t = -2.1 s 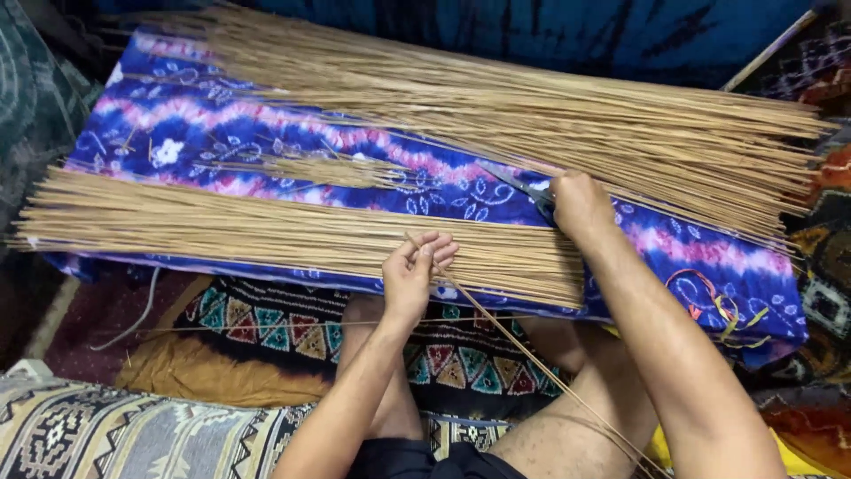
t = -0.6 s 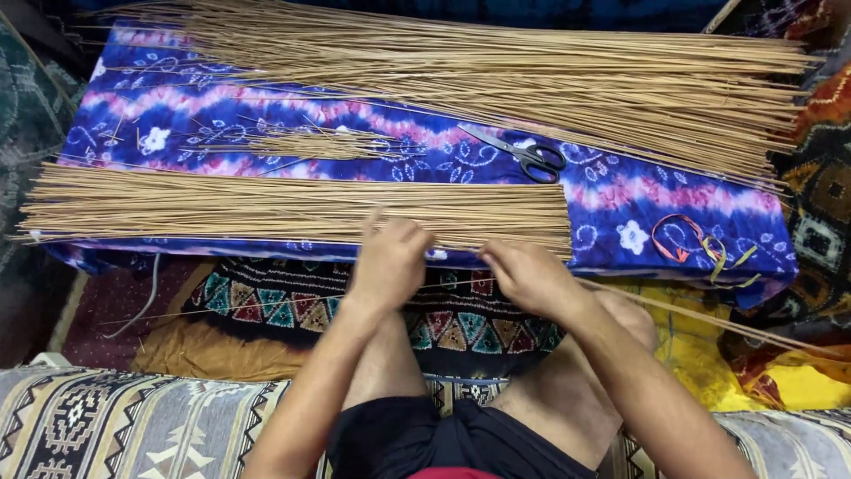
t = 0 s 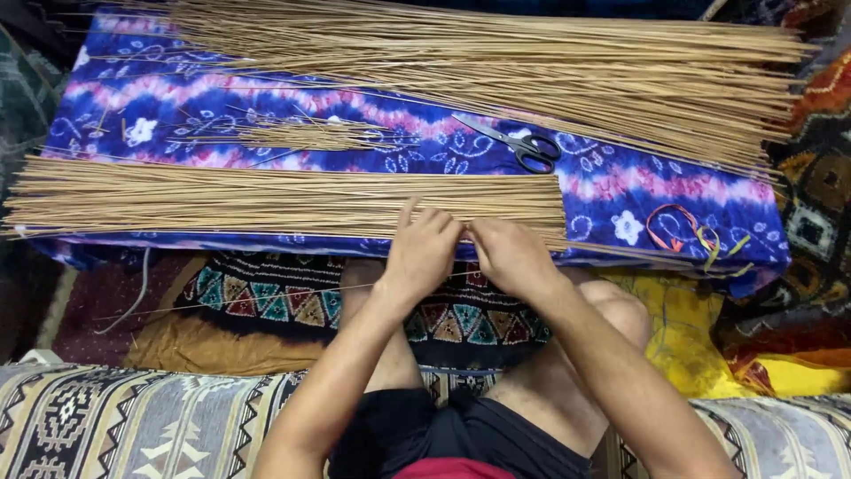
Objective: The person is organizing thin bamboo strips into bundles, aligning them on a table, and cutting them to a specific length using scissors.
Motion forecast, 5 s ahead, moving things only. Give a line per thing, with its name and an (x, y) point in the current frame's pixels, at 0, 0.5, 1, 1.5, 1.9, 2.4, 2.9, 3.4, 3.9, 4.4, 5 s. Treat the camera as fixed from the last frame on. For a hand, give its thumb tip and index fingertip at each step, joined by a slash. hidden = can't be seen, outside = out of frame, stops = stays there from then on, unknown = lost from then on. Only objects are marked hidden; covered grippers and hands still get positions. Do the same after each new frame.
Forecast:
pair of thin bamboo strips: (445, 229) (309, 233) (297, 196) (299, 199) hidden hidden hidden hidden hidden hidden hidden
left hand: (457, 235)/(459, 234) (454, 228)/(453, 230) (441, 198)/(438, 198) (439, 205)/(441, 185) (400, 291)/(398, 281) (419, 294)/(415, 292) (424, 300)/(422, 298) (422, 297)/(421, 295) (418, 313)/(418, 310) (428, 314)/(429, 311) (421, 318)/(421, 315)
right hand: (475, 242)/(471, 237) (489, 235)/(493, 235) (568, 200)/(560, 189) (573, 198)/(578, 186) (479, 286)/(480, 285) (466, 307)/(475, 308) (470, 312)/(488, 316) (457, 304)/(457, 289) (445, 304)/(446, 292) (444, 304)/(446, 293) (438, 299)/(443, 282)

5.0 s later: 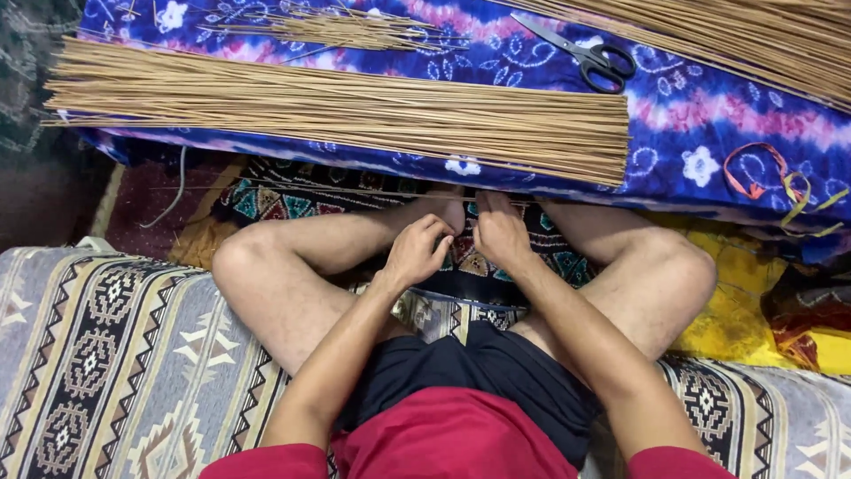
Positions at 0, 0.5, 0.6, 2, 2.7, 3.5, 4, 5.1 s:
single thin bamboo strip: (366, 194) hidden hidden (287, 173) (318, 95) (323, 74) (335, 71) (325, 72)
left hand: (450, 239)/(450, 236) (444, 230)/(446, 228) (445, 229)/(446, 226) (480, 180)/(479, 182) (460, 115)/(458, 119) (492, 106)/(491, 111) (491, 94)/(491, 94) (453, 100)/(458, 82)
right hand: (470, 223)/(477, 207) (481, 206)/(476, 204) (480, 210)/(476, 207) (581, 203)/(566, 202) (626, 125)/(625, 112) (636, 108)/(632, 95) (652, 113)/(655, 97) (617, 115)/(627, 100)

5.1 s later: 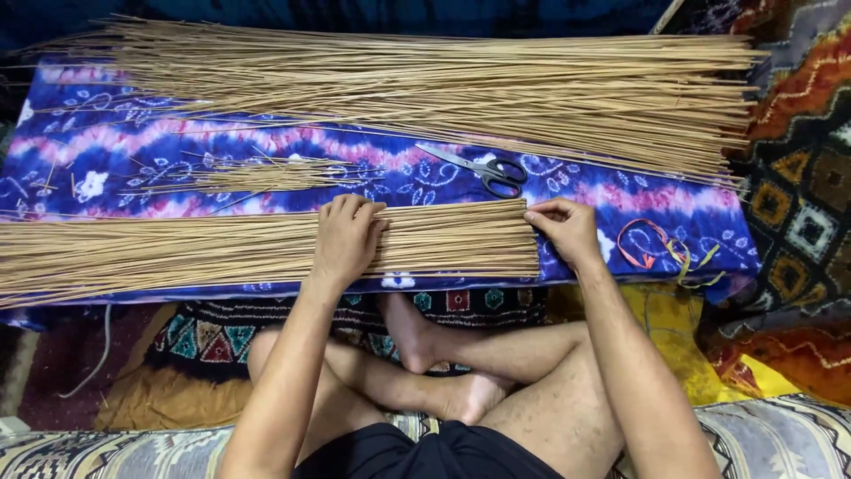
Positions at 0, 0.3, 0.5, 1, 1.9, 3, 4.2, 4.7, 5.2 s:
bundle of trimmed bamboo strips: (250, 247) (250, 247) (250, 247) (250, 247) (244, 256) (250, 248) (233, 246) (246, 247) (246, 246)
left hand: (381, 224)/(382, 210) (356, 227)/(349, 210) (357, 230)/(349, 214) (357, 231)/(352, 216) (358, 232)/(353, 216) (367, 267)/(364, 216) (356, 272)/(343, 219) (350, 266)/(343, 216) (352, 264)/(343, 215)
right hand: (526, 215)/(530, 202) (552, 209)/(553, 201) (544, 211)/(547, 205) (547, 214)/(547, 209) (453, 290)/(467, 220) (463, 265)/(459, 213) (468, 265)/(474, 210) (487, 273)/(512, 197) (494, 262)/(538, 200)

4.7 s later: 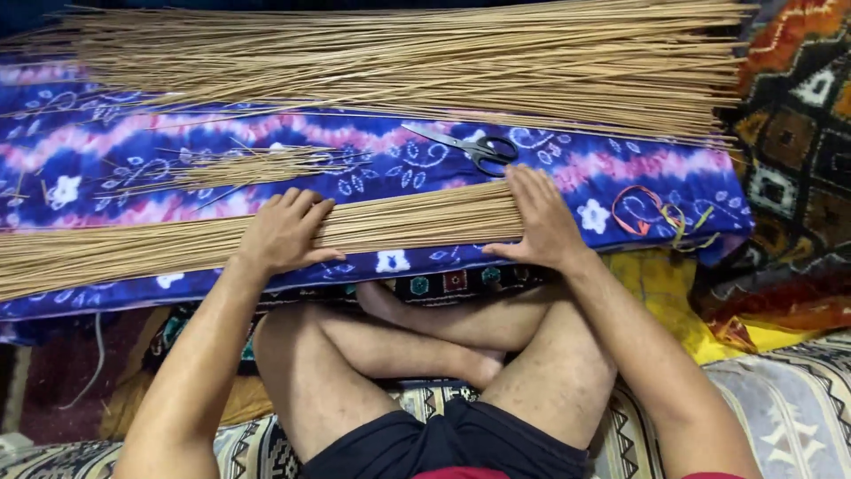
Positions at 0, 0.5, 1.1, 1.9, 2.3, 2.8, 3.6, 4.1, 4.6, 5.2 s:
right hand: (482, 252)/(503, 173) (489, 241)/(529, 174) (495, 227)/(524, 175) (488, 242)/(522, 173) (490, 253)/(530, 184) (495, 255)/(533, 192) (522, 219)/(526, 216) stops

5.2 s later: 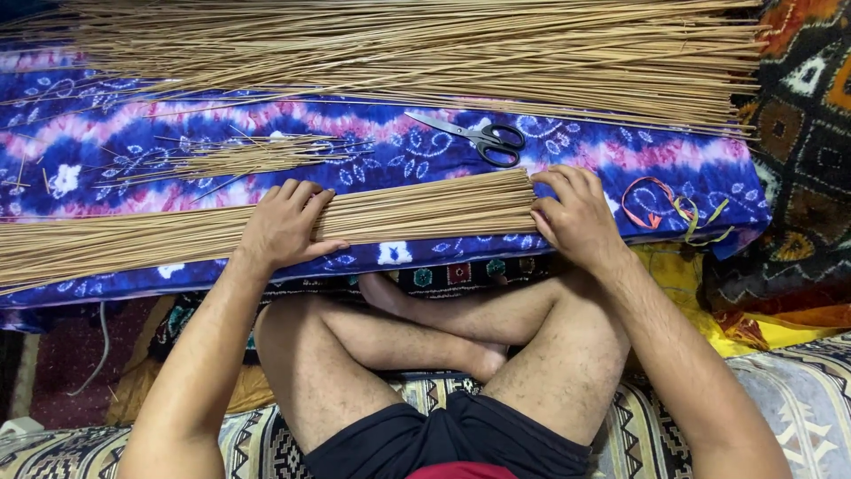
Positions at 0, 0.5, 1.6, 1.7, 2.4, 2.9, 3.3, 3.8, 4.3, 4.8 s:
left hand: (344, 242)/(330, 194) (344, 242)/(330, 193) (344, 242)/(328, 193) (344, 242)/(328, 194) (344, 242)/(329, 194) (341, 244)/(329, 194) (344, 247)/(330, 192) (349, 244)/(340, 183) (324, 119)/(318, 112) (325, 91)/(320, 94)
right hand: (532, 210)/(537, 206) (511, 242)/(546, 181) (500, 259)/(541, 201) (500, 260)/(541, 201) (506, 255)/(544, 196) (510, 236)/(549, 182) (509, 245)/(551, 188) (499, 199)/(519, 154) (449, 139)/(449, 116) (447, 145)/(448, 114)

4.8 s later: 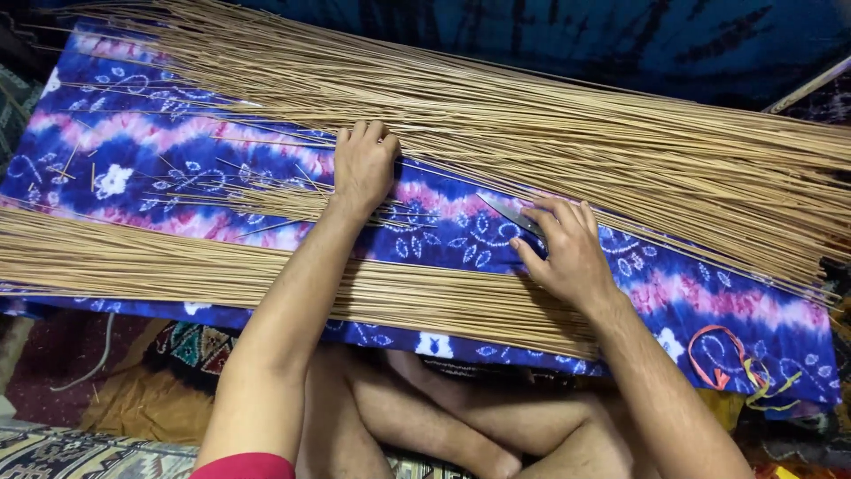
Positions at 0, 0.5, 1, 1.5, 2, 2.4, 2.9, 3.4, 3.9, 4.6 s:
long thin bamboo strip: (445, 173) (485, 252) (486, 302) (407, 328) (337, 349) (255, 305) (256, 303) (267, 291) stops
left hand: (397, 148)/(391, 151) (441, 258)/(448, 258) (366, 308)/(374, 311) (448, 330)/(460, 334) (471, 346)/(471, 350) (400, 319)/(400, 323) (434, 323)/(431, 326) (434, 304)/(431, 304) (408, 296)/(404, 295) (411, 310)/(409, 305)
right hand: (515, 243)/(523, 213) (494, 266)/(496, 233) (579, 306)/(581, 297) (528, 340)/(529, 332) (519, 349)/(519, 341) (603, 340)/(602, 328) (579, 345)/(577, 331) (603, 329)/(597, 315) (593, 315)/(592, 307) (594, 322)/(594, 314)

